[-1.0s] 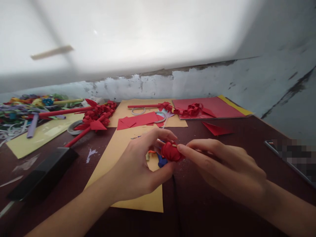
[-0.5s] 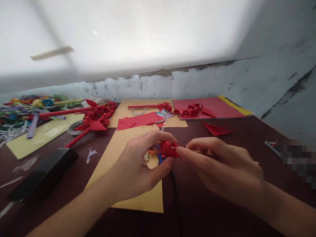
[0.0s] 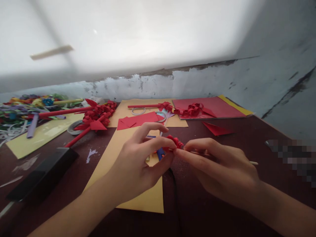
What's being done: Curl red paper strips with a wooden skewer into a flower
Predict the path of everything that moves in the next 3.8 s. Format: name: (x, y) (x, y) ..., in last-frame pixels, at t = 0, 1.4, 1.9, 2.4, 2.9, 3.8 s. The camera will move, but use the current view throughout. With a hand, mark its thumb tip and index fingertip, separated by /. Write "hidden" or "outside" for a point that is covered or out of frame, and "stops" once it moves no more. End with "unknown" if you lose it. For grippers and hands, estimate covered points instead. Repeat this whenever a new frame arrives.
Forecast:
curled red paper strip: (174, 143) (173, 150) (170, 143) (169, 142) (170, 145) (170, 140)
wooden skewer: (212, 156) (221, 155) (215, 150) stops
left hand: (169, 151)/(177, 149) (171, 154)/(173, 155) (167, 151)/(168, 153) stops
right hand: (191, 157)/(176, 151) (186, 157)/(181, 159) (184, 151)/(182, 151) (184, 152)/(182, 152) (185, 152)/(181, 152) (185, 153)/(181, 154)

